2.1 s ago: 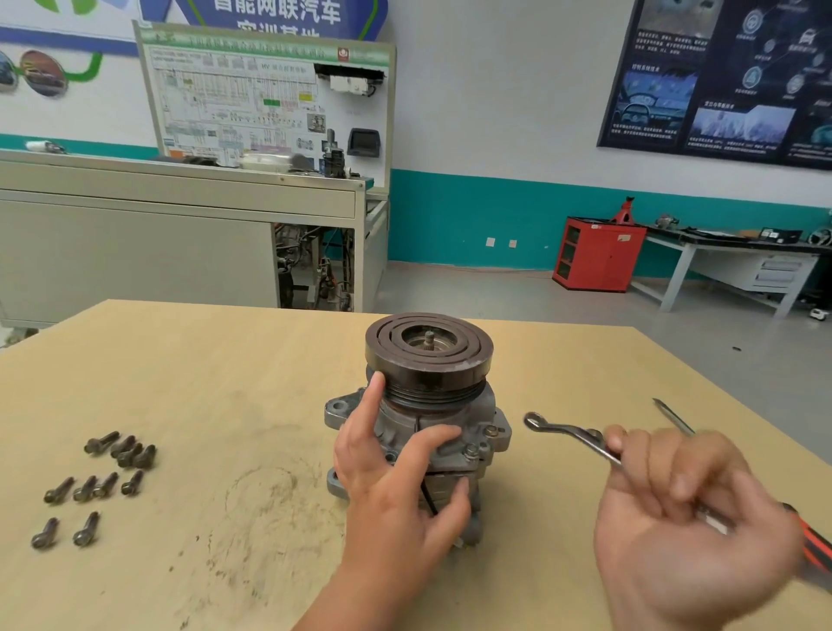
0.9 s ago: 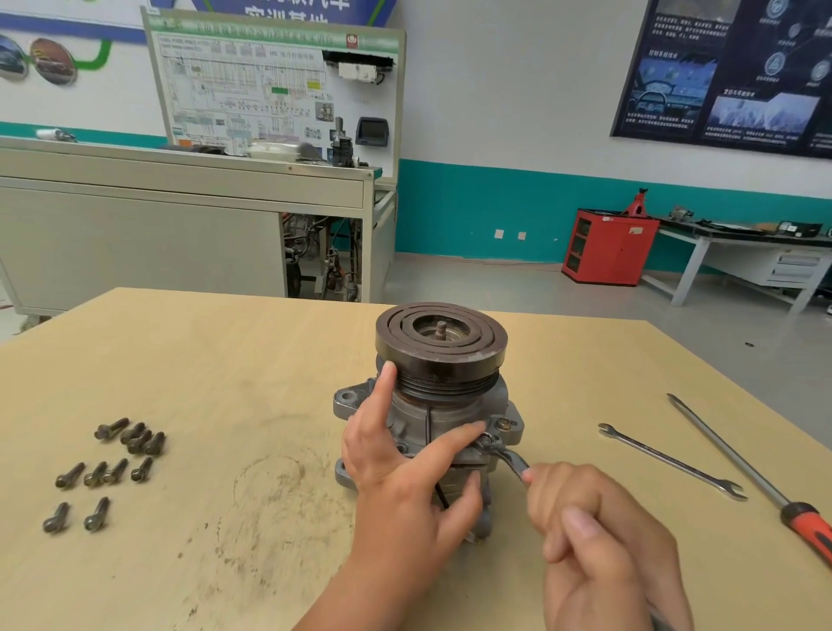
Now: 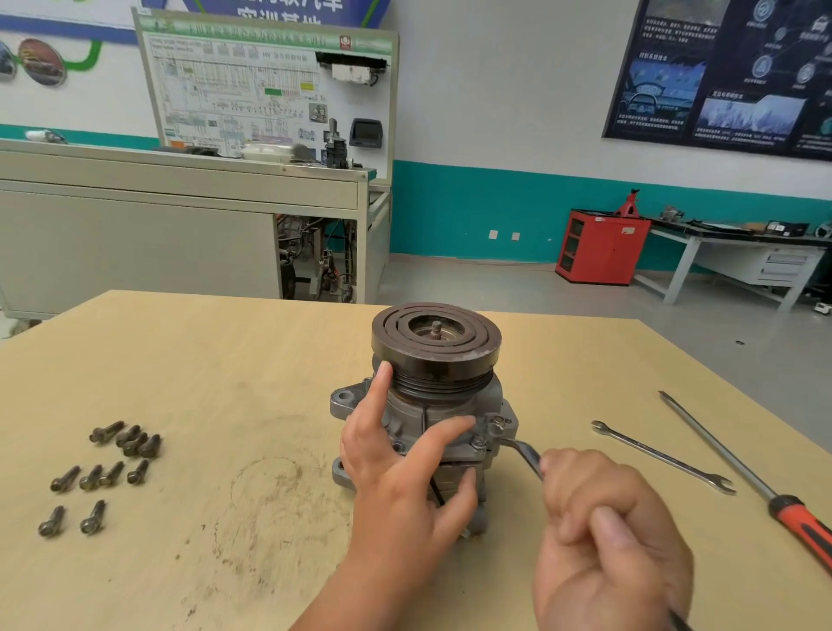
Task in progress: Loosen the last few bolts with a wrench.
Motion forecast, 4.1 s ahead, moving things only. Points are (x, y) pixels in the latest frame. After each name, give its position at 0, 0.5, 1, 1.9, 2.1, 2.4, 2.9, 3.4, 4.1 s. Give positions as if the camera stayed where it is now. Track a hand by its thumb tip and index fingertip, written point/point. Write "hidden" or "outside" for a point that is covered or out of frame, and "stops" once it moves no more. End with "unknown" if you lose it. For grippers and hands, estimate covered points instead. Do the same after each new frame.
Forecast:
silver offset ring wrench: (598, 527) (621, 509) (675, 435) (568, 404) (619, 424) (608, 526) (539, 536) (558, 387) (557, 538)
right hand: (591, 509)/(558, 536) (593, 470)/(620, 520) (705, 389)/(689, 425) (604, 353)/(616, 387) (665, 396)/(656, 426) (639, 453)/(576, 471) (484, 497)/(492, 545) (575, 334)/(587, 366) (538, 442)/(499, 499)

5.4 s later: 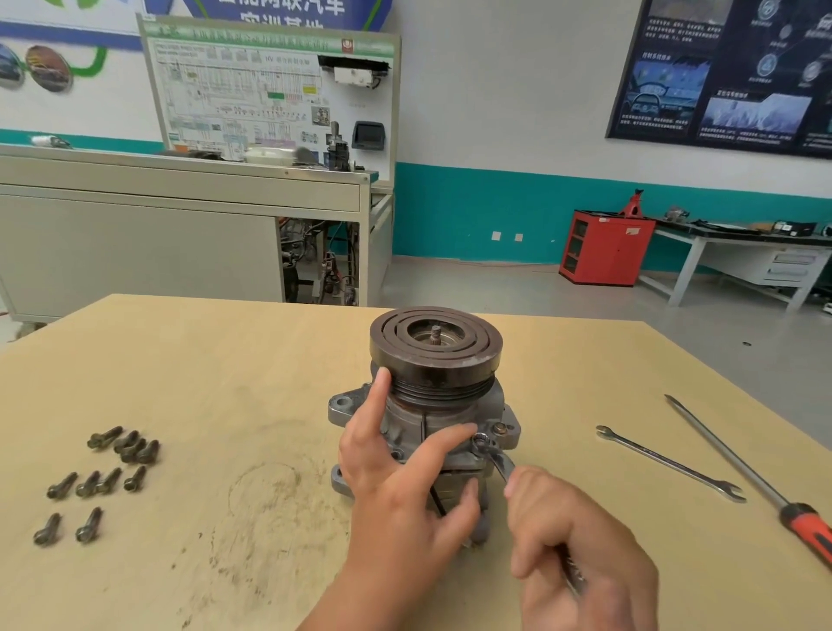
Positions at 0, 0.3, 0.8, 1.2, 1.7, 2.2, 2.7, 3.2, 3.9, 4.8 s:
silver offset ring wrench: (559, 553) (576, 543) (641, 446) (622, 476) (588, 529) (579, 411) (669, 530) (549, 548) (689, 457) (532, 571)
right hand: (585, 485)/(520, 537) (601, 505)/(528, 556) (629, 369)/(634, 419) unknown

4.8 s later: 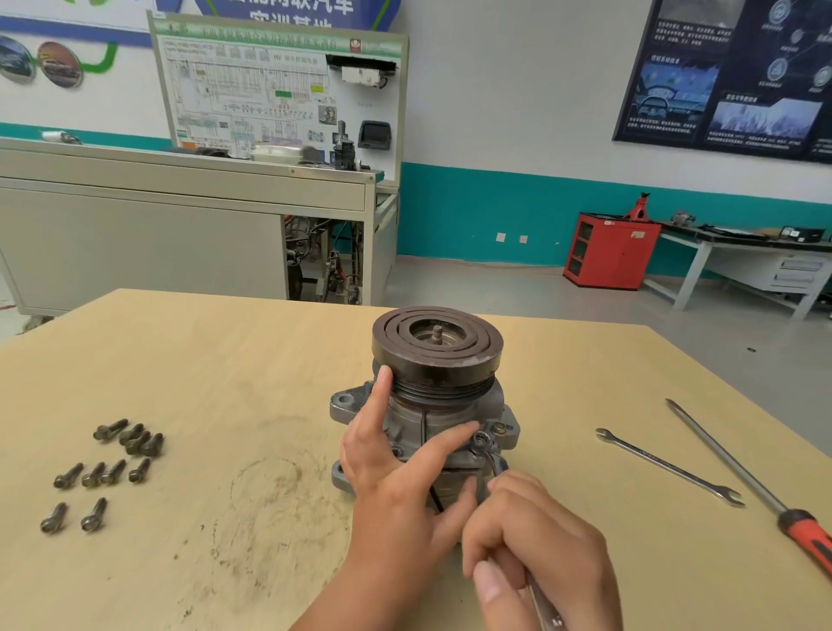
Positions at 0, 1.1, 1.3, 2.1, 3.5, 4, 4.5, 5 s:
silver offset ring wrench: (526, 566) (645, 551) (590, 555) (576, 407) (644, 419) (546, 550) (564, 400) (592, 543)
left hand: (468, 473)/(483, 430) (475, 479)/(476, 429) (478, 479)/(478, 429) (476, 482)/(474, 427) (474, 480)/(473, 416) (479, 477)/(475, 420) (477, 481)/(479, 436) (476, 482)/(470, 425)
right hand: (472, 533)/(472, 564) (662, 495)/(634, 524) (550, 536)/(568, 573) (596, 356)/(598, 382) (681, 390)/(678, 411) (513, 521)/(514, 566) (585, 370)/(607, 385) (593, 525)/(560, 524)

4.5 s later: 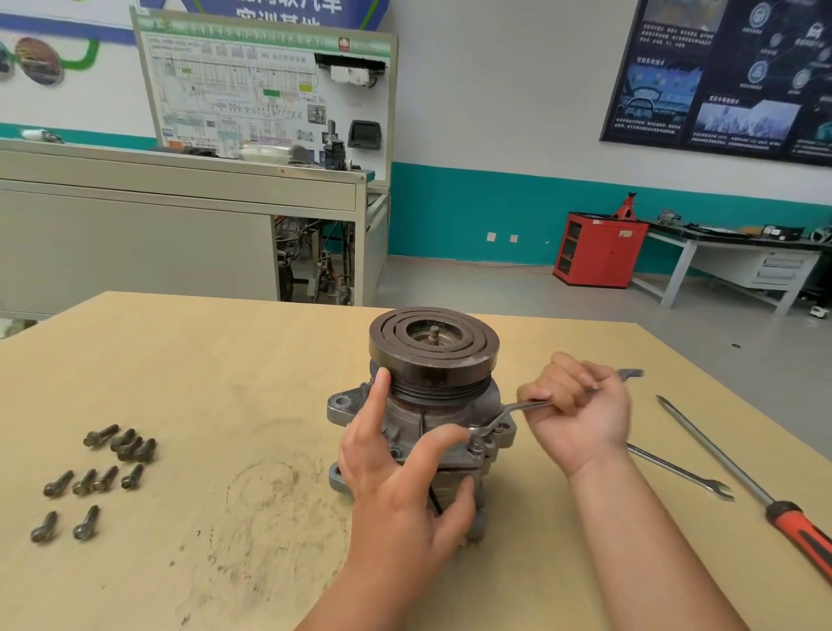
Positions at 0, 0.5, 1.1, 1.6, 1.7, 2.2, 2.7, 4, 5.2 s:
silver offset ring wrench: (559, 398) (594, 540) (575, 408) (635, 524) (601, 549) (536, 523) (565, 530) (676, 512) (647, 507)
left hand: (476, 480)/(477, 436) (474, 481)/(468, 425) (468, 471)/(382, 372) (476, 490)/(394, 383) (475, 488)/(393, 383) (472, 480)/(391, 384) (456, 472)/(391, 392) stops
right hand: (580, 369)/(601, 383) (595, 521)/(561, 522) (606, 366)/(621, 391) (649, 483)/(640, 519) (578, 506)/(589, 548) (502, 502)/(506, 541) (544, 507)/(539, 539) (711, 453)/(707, 487) (677, 466)/(676, 482)

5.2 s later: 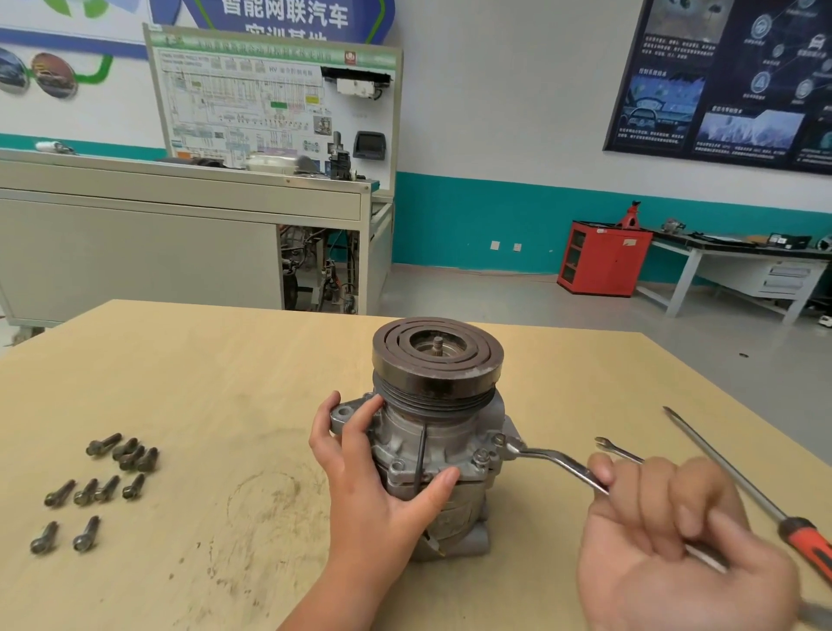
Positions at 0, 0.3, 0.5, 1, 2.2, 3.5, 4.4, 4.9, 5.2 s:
silver offset ring wrench: (657, 524) (573, 553) (528, 576) (593, 416) (625, 523) (654, 478) (608, 553) (574, 418) (667, 467)
right hand: (687, 483)/(686, 499) (556, 530)/(566, 560) (483, 536)/(480, 579) (619, 382)/(626, 400) (575, 486)/(574, 525) (609, 434)/(636, 469) (561, 485)/(572, 545) (607, 376)/(621, 402) (734, 422)/(699, 459)

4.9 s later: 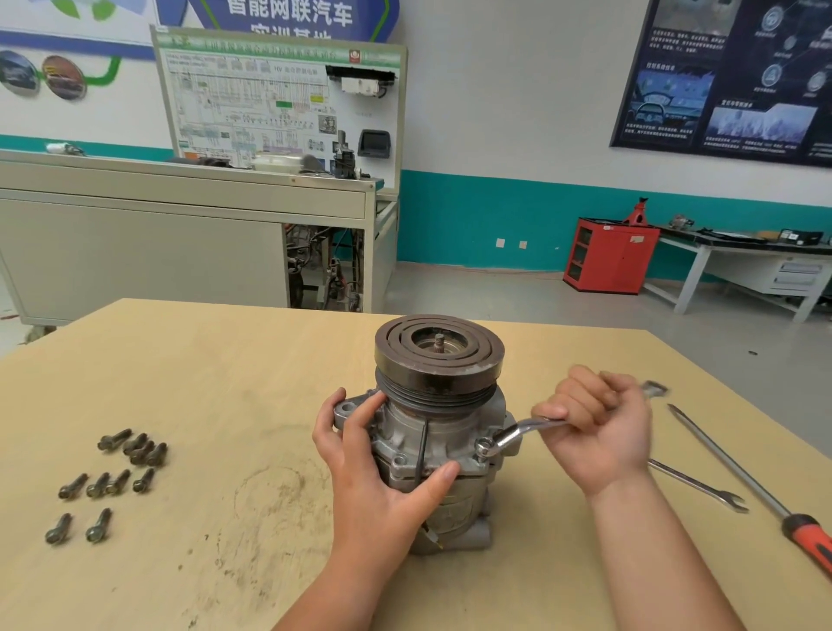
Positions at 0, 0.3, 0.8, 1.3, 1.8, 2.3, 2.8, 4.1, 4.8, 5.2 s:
silver offset ring wrench: (575, 415) (664, 462) (568, 555) (618, 413) (583, 543) (577, 409) (591, 540) (611, 550) (634, 419) (598, 544)
right hand: (608, 373)/(622, 399) (731, 418)/(696, 455) (539, 511)/(529, 547) (645, 391)/(657, 412) (574, 490)/(538, 528) (603, 367)/(609, 393) (584, 499)/(564, 547) (701, 517)/(578, 529) (649, 368)/(638, 394) (591, 516)/(563, 544)

